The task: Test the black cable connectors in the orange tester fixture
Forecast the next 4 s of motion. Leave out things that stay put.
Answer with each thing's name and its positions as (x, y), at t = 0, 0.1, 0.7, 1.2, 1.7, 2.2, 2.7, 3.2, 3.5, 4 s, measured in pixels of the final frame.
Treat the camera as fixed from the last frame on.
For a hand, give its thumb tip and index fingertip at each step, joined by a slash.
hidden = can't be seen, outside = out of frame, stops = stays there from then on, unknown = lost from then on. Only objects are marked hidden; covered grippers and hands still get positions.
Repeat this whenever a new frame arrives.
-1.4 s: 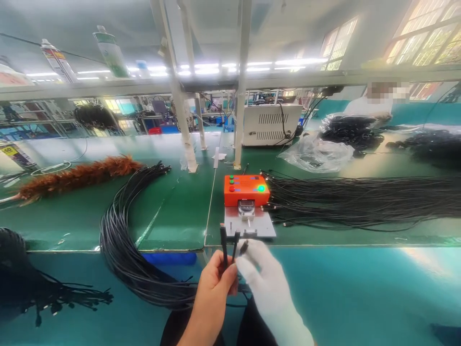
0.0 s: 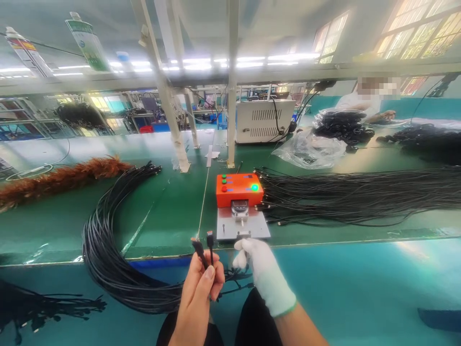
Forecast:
black cable with connector: (210, 244) (213, 244) (244, 260) (244, 253) (244, 250) hidden hidden hidden hidden hidden
small bunch of black cables: (203, 259) (206, 252) (213, 255) (211, 254) (221, 256) (231, 257) (218, 258) (222, 254) (225, 255) (235, 255)
left hand: (214, 262)/(219, 258) (216, 261)/(221, 263) (220, 266)/(221, 265) (217, 264)/(217, 261) (221, 265)/(225, 262) (233, 272)/(235, 273) (220, 265)/(221, 261) (225, 264)/(225, 261) (227, 265)/(225, 263) (237, 274)/(226, 281)
right hand: (243, 239)/(237, 246) (243, 240)/(237, 247) (243, 247)/(238, 260) (241, 242)/(237, 250) (240, 240)/(236, 248) (248, 254)/(246, 240) (245, 243)/(240, 255) (243, 238)/(238, 248) (241, 238)/(237, 247) (238, 260)/(233, 251)

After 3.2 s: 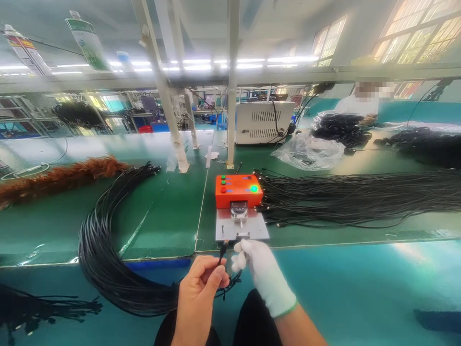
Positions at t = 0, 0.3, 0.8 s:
small bunch of black cables: (221, 256) (224, 257) (235, 257)
left hand: (224, 266)/(224, 263) (226, 267)/(224, 265) (237, 276)/(225, 283)
right hand: (242, 240)/(238, 249) (241, 239)/(236, 249) (238, 262)/(233, 253)

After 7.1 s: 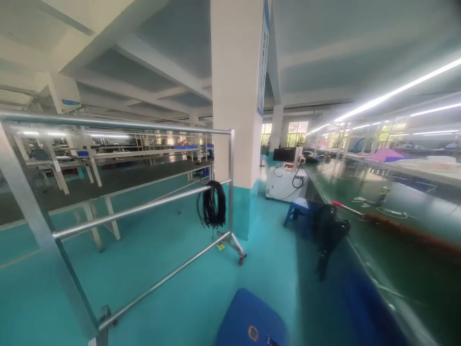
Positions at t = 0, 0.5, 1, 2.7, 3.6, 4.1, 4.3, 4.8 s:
thick bundle of black cables: (212, 204) (212, 204) (213, 198) (218, 185) (257, 183) (294, 180) (305, 189) (316, 196)

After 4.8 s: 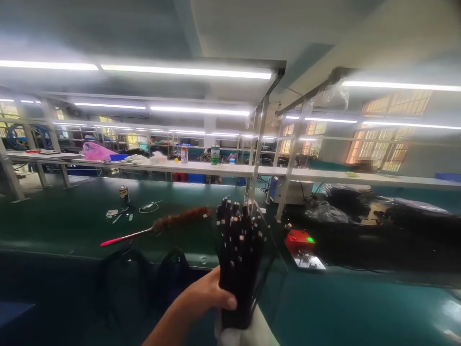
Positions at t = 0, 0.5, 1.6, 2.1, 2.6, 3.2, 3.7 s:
thick bundle of black cables: (239, 274) (261, 238) (236, 232) (238, 233) (191, 298) outside hidden
left hand: (236, 311)/(246, 272) (264, 246)/(266, 232) unknown
right hand: (225, 317)/(223, 301) (252, 262)/(250, 260) (243, 203)/(242, 196) (232, 208)/(232, 208) outside outside unknown

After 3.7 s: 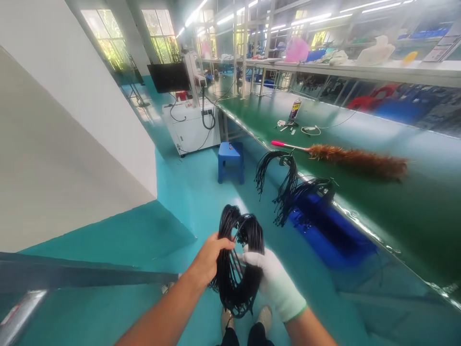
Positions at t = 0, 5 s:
thick bundle of black cables: (238, 269) (351, 254)
left hand: (235, 246)/(235, 240) (344, 231)/(346, 234)

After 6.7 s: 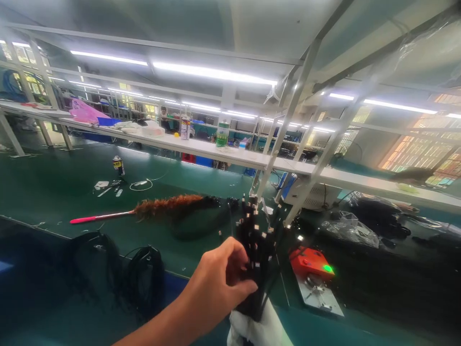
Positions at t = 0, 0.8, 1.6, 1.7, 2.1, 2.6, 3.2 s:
thick bundle of black cables: (256, 269) (247, 266) (246, 271) (246, 272) (240, 268) (237, 275) (241, 277)
left hand: (254, 285)/(248, 269) (239, 267)/(234, 260) (236, 231)/(232, 223) (236, 236)/(235, 235) (245, 275)/(251, 261) (246, 258)/(247, 261) (230, 236)/(240, 237)
right hand: (232, 315)/(234, 301) (217, 309)/(225, 301) unknown

